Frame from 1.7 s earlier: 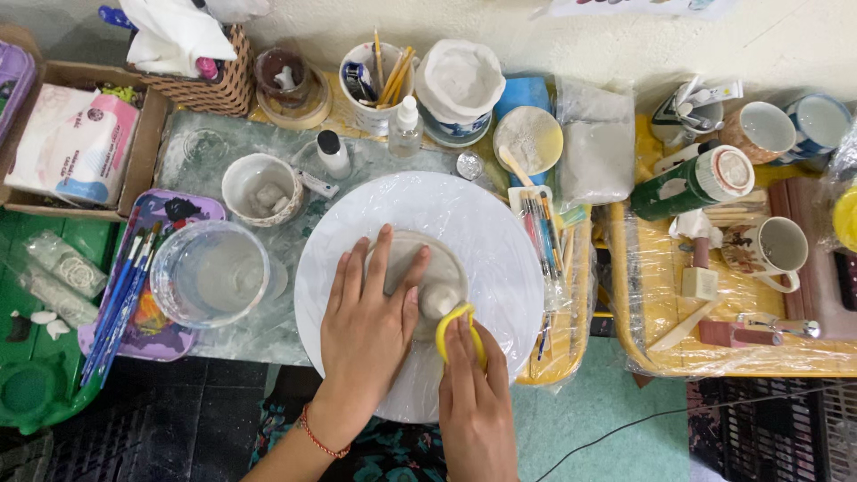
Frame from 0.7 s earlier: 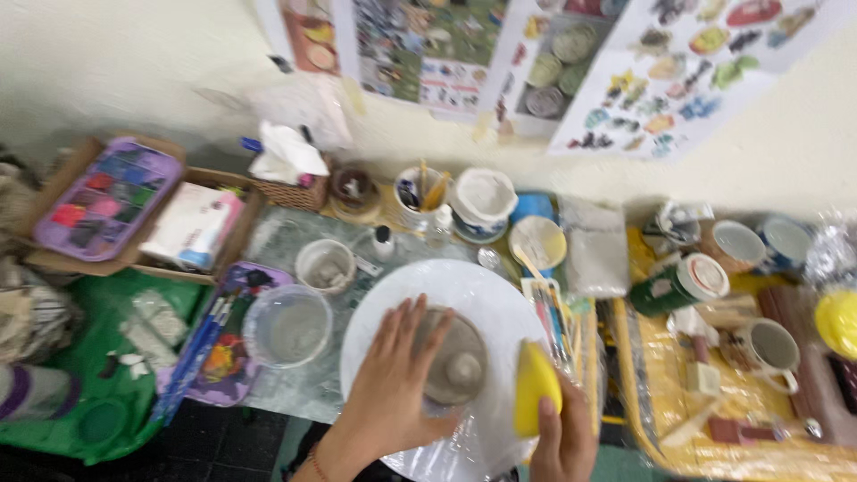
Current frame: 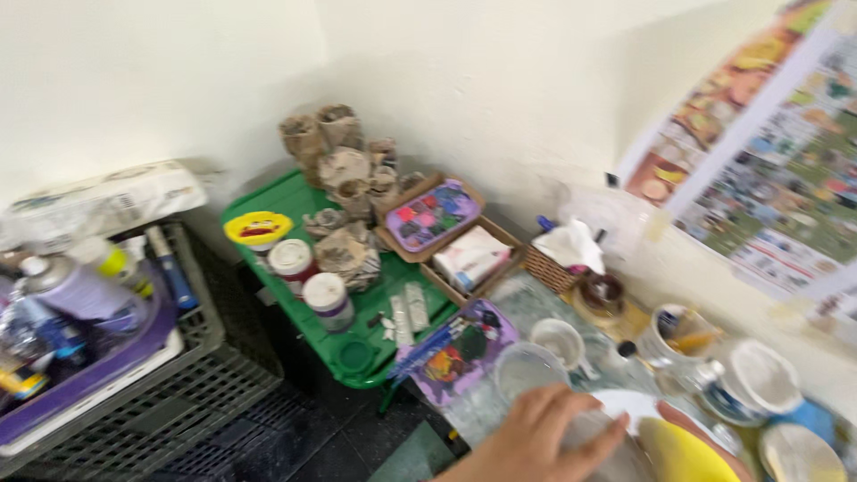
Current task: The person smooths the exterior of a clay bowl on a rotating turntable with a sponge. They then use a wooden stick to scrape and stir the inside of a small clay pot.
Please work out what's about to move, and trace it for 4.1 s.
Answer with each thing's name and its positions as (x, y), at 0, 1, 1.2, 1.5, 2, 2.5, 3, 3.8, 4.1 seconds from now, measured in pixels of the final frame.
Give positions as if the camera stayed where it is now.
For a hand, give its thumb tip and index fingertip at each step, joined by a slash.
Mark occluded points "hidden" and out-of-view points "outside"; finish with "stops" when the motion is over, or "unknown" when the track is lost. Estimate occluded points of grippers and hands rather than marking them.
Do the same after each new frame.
shallow grey clay dish with knob: (605, 453) (309, 228) (313, 232) (319, 239) (304, 240) (309, 234) stops
round yellow sponge: (686, 455) (352, 213) (356, 222) (368, 233) (388, 274) (360, 279) (367, 280) stops
left hand: (584, 461)/(621, 427) (322, 261)/(311, 198) (324, 265)/(315, 205) (334, 271)/(321, 207) (339, 275)/(322, 205) (345, 274)/(335, 275) (419, 331)/(420, 314) outside/(619, 464) outside/(617, 458)
right hand: (693, 422)/(672, 406) (341, 186)/(340, 193) (348, 194)/(345, 200) (359, 197)/(363, 208) (382, 240)/(371, 227) (364, 285)/(356, 257) (438, 350)/(425, 317) outside/(657, 468) outside/(646, 461)

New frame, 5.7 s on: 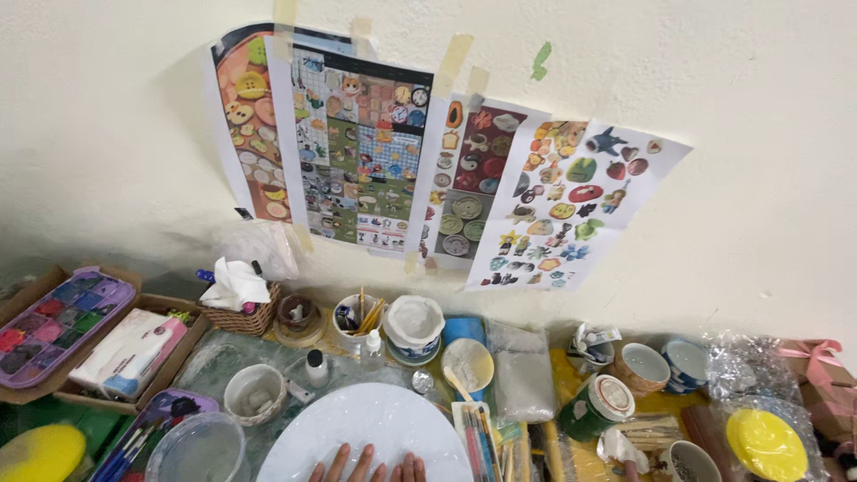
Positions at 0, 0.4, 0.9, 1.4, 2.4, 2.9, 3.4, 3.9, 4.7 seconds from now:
small grey clay pot: (254, 394) (254, 394) (254, 394) (254, 394) (234, 397) (251, 377) (385, 465) (383, 456) (370, 467)
right hand: outside/(400, 443) outside/(401, 451) outside/(406, 462) outside/(408, 465) (238, 430)/(199, 387) (251, 412)/(215, 354) (375, 476)/(360, 433) (379, 476)/(384, 465) (364, 469)/(367, 459)

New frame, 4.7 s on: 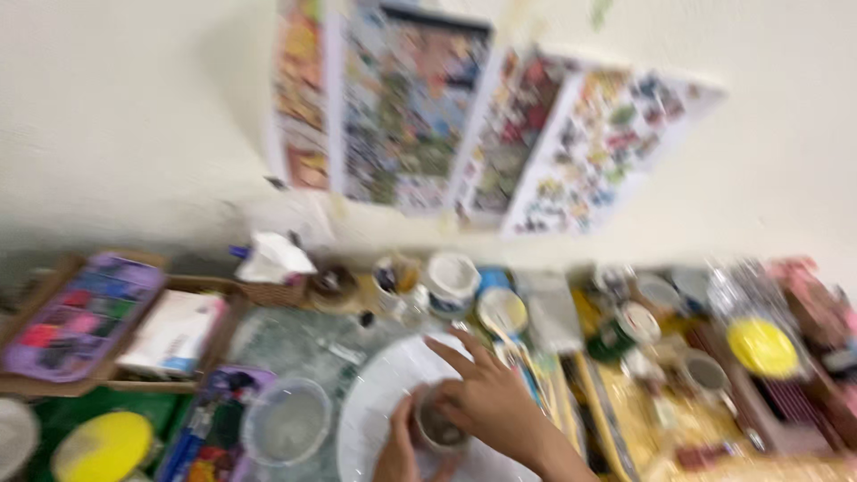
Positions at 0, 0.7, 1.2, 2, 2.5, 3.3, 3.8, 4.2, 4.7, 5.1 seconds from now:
small grey clay pot: (439, 418) (460, 442) (464, 442) (470, 420) (469, 418) (466, 416) (467, 416) (467, 416) (462, 405) (467, 397)
flat wooden stick: (508, 341) (514, 346) (526, 330) (497, 422) (489, 429) (489, 432) (491, 432) (496, 435) (505, 434) outside
left hand: (453, 449)/(408, 395) (482, 474)/(448, 395) (488, 475)/(450, 398) (491, 458)/(438, 378) (490, 457)/(437, 378) (488, 454)/(436, 377) (488, 456)/(435, 375) (488, 457)/(437, 377) (465, 433)/(438, 353) (451, 380)/(446, 320)
right hand: (445, 417)/(445, 408) (520, 347)/(529, 338) (531, 324)/(534, 317) (502, 409)/(490, 387) (479, 409)/(488, 397) (491, 408)/(485, 393) (483, 410)/(493, 402) (483, 414)/(490, 402) (485, 418)/(491, 399) (488, 467)/(466, 431)

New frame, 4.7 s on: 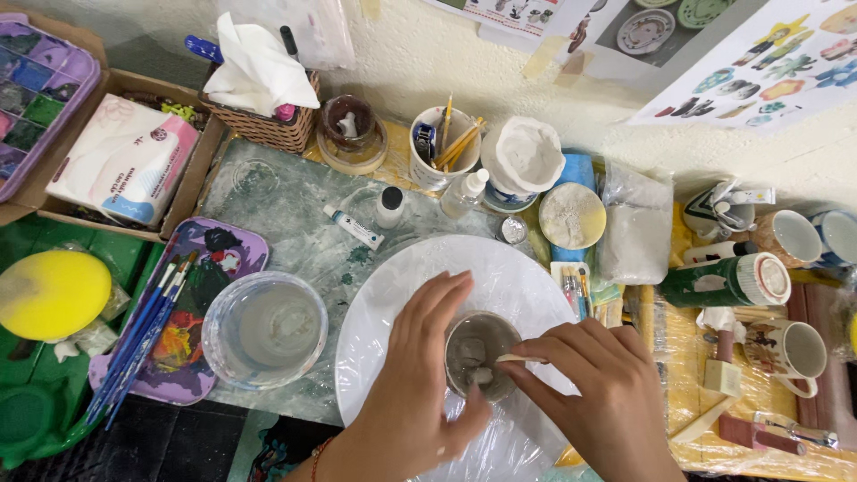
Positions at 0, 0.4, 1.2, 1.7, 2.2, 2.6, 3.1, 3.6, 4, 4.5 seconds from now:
flat wooden stick: (517, 359) (517, 444) (506, 366) (499, 358) (498, 342) (497, 323) (482, 342) (474, 342) (475, 343) (478, 334)
left hand: (477, 390)/(463, 282) (471, 315)/(489, 235) (444, 370)/(460, 309) (468, 378)/(467, 318) (471, 407)/(467, 316) (466, 405)/(463, 310) (469, 405)/(459, 305) (454, 364)/(457, 318) (422, 332)/(431, 319) (422, 334)/(429, 324)
right hand: (508, 370)/(523, 350) (497, 428)/(479, 385) (520, 377)/(516, 355) (519, 378)/(509, 348) (526, 385)/(502, 320) (528, 351)/(499, 315) (517, 385)/(480, 325) (526, 376)/(504, 309) (526, 376)/(503, 322) (520, 349)/(555, 343)

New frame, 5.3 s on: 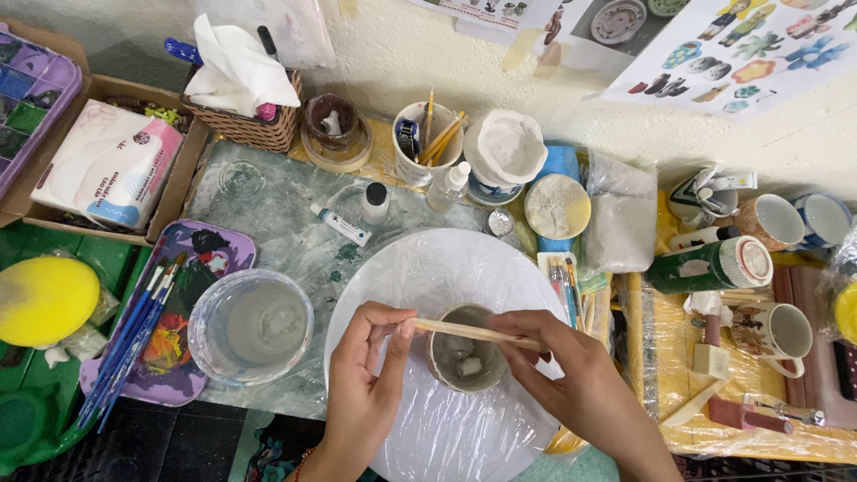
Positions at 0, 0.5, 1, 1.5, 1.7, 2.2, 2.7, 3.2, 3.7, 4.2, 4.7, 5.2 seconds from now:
flat wooden stick: (473, 332) (470, 340) (464, 333) (453, 337) (450, 343) (458, 335) (464, 337) (461, 338) (481, 348) stops
left hand: (411, 328)/(415, 320) (418, 337)/(421, 331) (393, 324)/(393, 317) (396, 342)/(396, 332) (398, 352)/(397, 343) (389, 339)/(388, 326) (397, 342)/(396, 335) (396, 338)/(399, 322) (421, 357)/(420, 351) (418, 355)/(417, 346) (436, 369)/(431, 358) (427, 356)/(421, 348)
right hand: (505, 359)/(499, 323) (481, 355)/(503, 336) (518, 362)/(508, 324) (513, 350)/(510, 338) (505, 351)/(516, 339) (514, 356)/(502, 328) (495, 348)/(508, 326) (494, 356)/(502, 330) (503, 356)/(517, 336) (502, 356)/(498, 333) (475, 362)/(508, 330) (497, 356)/(509, 327)

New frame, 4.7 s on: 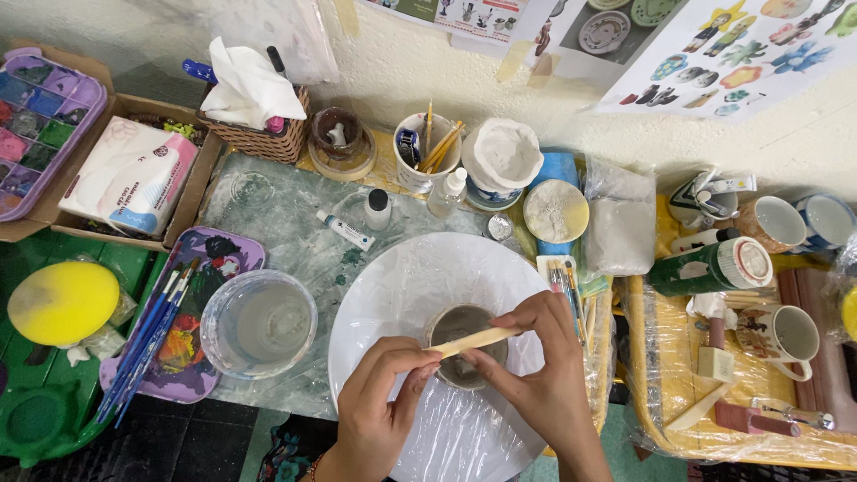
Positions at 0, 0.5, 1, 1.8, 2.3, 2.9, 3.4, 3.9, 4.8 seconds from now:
flat wooden stick: (474, 340) (475, 336) (462, 332) (458, 326) (463, 328) (468, 329) (471, 329) (483, 332) (485, 341)
left hand: (431, 362)/(426, 351) (422, 349)/(416, 341) (408, 322)/(404, 328) (408, 321)/(408, 323) (417, 333)/(417, 332) (428, 341)/(427, 332) (429, 339)/(428, 334) (439, 341)/(435, 338) (448, 347)/(448, 339)
right hand: (470, 356)/(501, 323) (491, 349)/(503, 321) (507, 345)/(498, 330) (494, 339)/(487, 315) (466, 341)/(489, 320) (479, 340)/(500, 321) (485, 342)/(504, 320) (476, 345)/(507, 323) (475, 349)/(507, 329)

